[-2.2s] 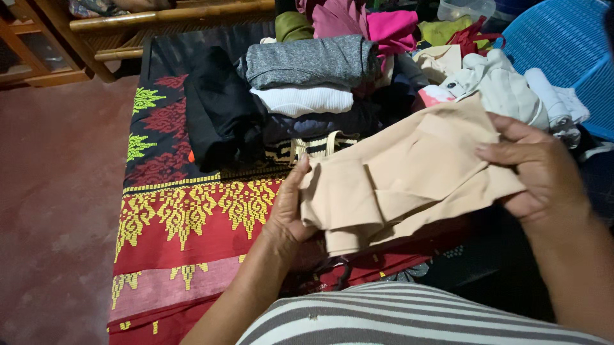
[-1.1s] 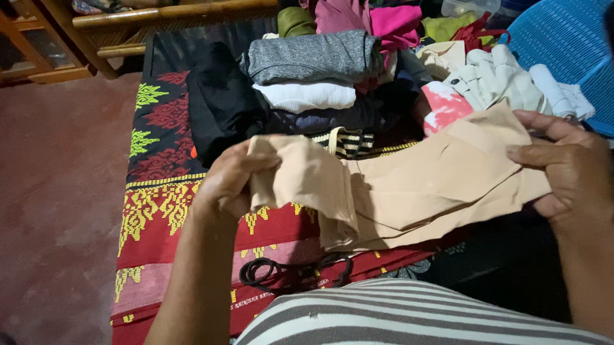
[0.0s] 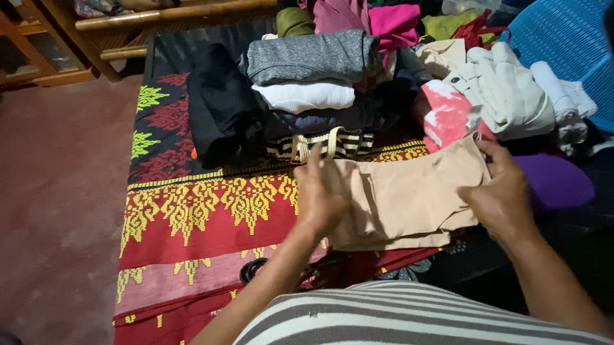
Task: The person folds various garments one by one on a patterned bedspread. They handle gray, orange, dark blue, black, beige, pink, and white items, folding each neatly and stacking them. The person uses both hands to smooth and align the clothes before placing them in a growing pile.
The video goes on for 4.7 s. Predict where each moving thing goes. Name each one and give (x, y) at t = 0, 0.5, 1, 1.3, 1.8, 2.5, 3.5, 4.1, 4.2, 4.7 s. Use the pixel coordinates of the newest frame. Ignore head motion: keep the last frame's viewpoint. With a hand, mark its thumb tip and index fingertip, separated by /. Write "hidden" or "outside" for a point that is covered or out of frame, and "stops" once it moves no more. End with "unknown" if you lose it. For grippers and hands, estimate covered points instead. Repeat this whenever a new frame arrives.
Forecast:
beige garment: (401, 199) (363, 207) (354, 214) (357, 213) (345, 211) (335, 210) (338, 213) (360, 210) (356, 210) (346, 210)
left hand: (346, 188)/(318, 143) (286, 191)/(274, 150) (354, 217)/(356, 185) (380, 226)/(377, 192) (394, 240)/(404, 206) (377, 206)/(370, 177) (388, 230)/(383, 190) (393, 179)/(378, 171) (384, 178)/(377, 179) (355, 194)/(355, 188)
right hand: (456, 188)/(477, 144) (435, 199)/(454, 174) (416, 209)/(443, 164) (446, 197)/(460, 175) (415, 199)/(424, 166) (386, 213)/(380, 181) (397, 218)/(394, 209) (406, 206)/(409, 193) (397, 207)/(396, 195) (372, 206)/(370, 174)

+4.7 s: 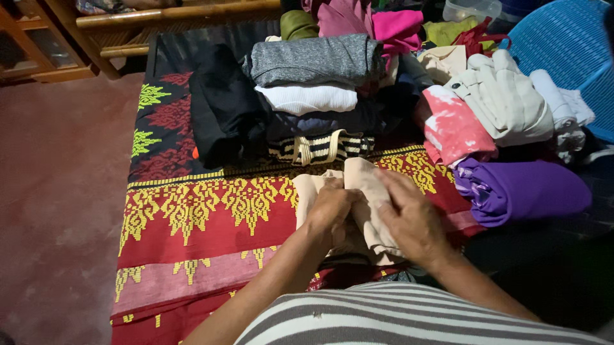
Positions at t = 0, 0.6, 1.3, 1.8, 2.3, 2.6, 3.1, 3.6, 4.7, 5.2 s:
beige garment: (351, 211) (344, 210) (345, 213) (342, 203) (336, 200) (345, 207) (365, 208) (378, 210) (379, 198) (370, 213)
left hand: (360, 195)/(360, 189) (338, 194)/(327, 167) (337, 210)/(321, 196) (327, 185)/(332, 181) (330, 172)/(341, 174) (329, 182)/(339, 185) (345, 183)/(354, 180) (370, 214)/(363, 193) (363, 220)/(357, 176) (343, 216)/(349, 180)
right hand: (378, 206)/(375, 175) (369, 221)/(361, 178) (365, 227)/(368, 176) (365, 216)/(365, 175) (332, 235)/(336, 175) (359, 211)/(361, 159) (384, 197)/(372, 193) (394, 197)/(391, 182) (390, 216)/(383, 205) (402, 211)/(386, 196)

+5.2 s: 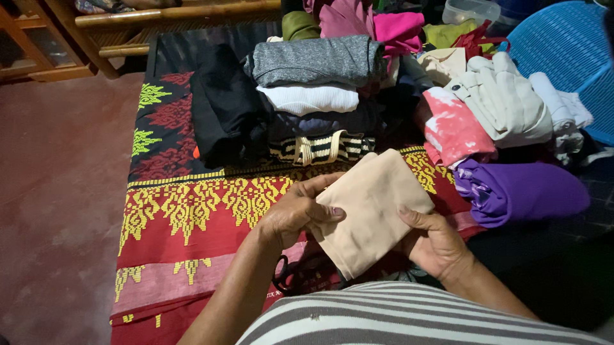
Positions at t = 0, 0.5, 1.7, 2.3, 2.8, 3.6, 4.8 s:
beige garment: (369, 212) (337, 112) (254, 70) stops
pink tie-dye cartoon shirt: (456, 127) (456, 127) (456, 127) (457, 123) (451, 120) (383, 187) (415, 217)
left hand: (342, 215)/(347, 179) (307, 137)/(300, 107) (277, 117)/(252, 91) (369, 206)/(372, 189) (369, 205)/(371, 189) (338, 157)/(378, 164) (381, 194)/(364, 173)
right hand: (401, 209)/(385, 194) (397, 208)/(382, 206) (386, 219)/(376, 211) (445, 162)/(458, 139) (447, 144)/(464, 120) (398, 218)/(398, 193) (438, 213)/(444, 188)

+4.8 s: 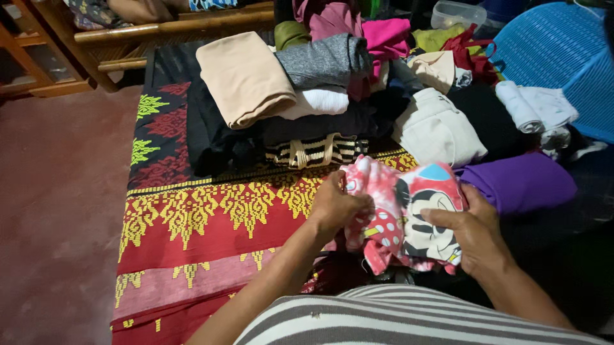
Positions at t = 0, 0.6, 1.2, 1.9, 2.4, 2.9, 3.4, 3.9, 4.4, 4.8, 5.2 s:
pink tie-dye cartoon shirt: (401, 215) (343, 205) (361, 204) (377, 204) (362, 207) (363, 200) (369, 197) (369, 195) (372, 200) (373, 202) (369, 198)
left hand: (371, 195)/(355, 175) (309, 192)/(307, 188) (314, 194)/(315, 188) (302, 191)/(300, 184) (304, 195)/(305, 184) (304, 191)/(297, 175) (318, 199)/(299, 175) (340, 216)/(333, 203) (330, 192)/(310, 185) (326, 196)/(315, 186) (325, 191)/(314, 183)
right hand: (428, 211)/(433, 187) (375, 203)/(401, 155) (427, 195)/(431, 175) (473, 179)/(476, 154) (404, 189)/(404, 155) (348, 213)/(335, 181) (335, 178)/(319, 166) (338, 178)/(328, 181) (348, 188)/(343, 183) (339, 190)/(340, 170) (310, 195)/(321, 143)

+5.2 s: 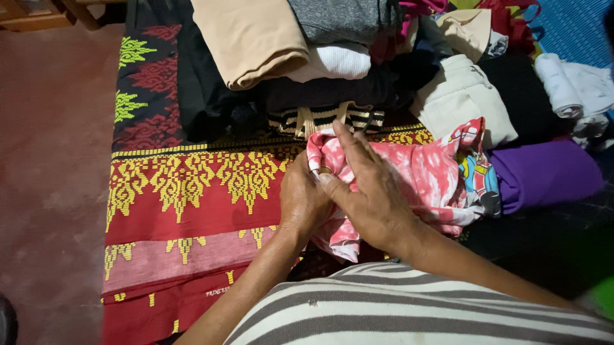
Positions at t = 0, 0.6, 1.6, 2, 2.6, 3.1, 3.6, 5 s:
pink tie-dye cartoon shirt: (391, 185) (397, 184) (402, 181) (409, 180) (408, 181) (405, 186) (397, 182) (385, 189)
left hand: (336, 170)/(323, 160) (346, 165)/(335, 153) (372, 165)/(349, 126) (380, 171)/(355, 126) (394, 173)/(362, 123) (348, 166)/(334, 120) (379, 164)/(355, 122) (353, 171)/(324, 147)
right hand: (322, 176)/(339, 116) (343, 165)/(342, 133) (372, 157)/(356, 135) (377, 169)/(385, 134) (370, 154)/(363, 134) (353, 164)/(369, 132) (375, 164)/(361, 140) (365, 187)/(366, 149)

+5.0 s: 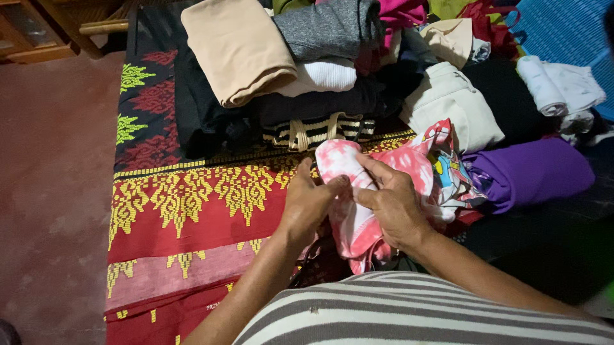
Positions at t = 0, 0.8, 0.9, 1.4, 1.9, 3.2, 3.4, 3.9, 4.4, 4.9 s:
pink tie-dye cartoon shirt: (376, 195) (373, 197) (375, 195) (384, 192) (384, 189) (367, 196) (367, 196) (391, 194) (382, 191) (373, 187)
left hand: (343, 180)/(315, 158) (358, 185)/(315, 139) (364, 182)/(319, 137) (372, 187)/(349, 137) (378, 190)/(366, 141) (374, 183)/(368, 170) (379, 183)/(360, 167) (408, 186)/(356, 141) (383, 174)/(383, 153) (377, 173)/(356, 136)
right hand: (356, 194)/(356, 158) (359, 191)/(360, 159) (357, 186)/(355, 158) (374, 173)/(365, 155) (387, 179)/(397, 152) (372, 175)/(372, 161) (375, 176)/(379, 164) (383, 169)/(381, 164) (395, 160)/(379, 159) (404, 150)/(371, 149)

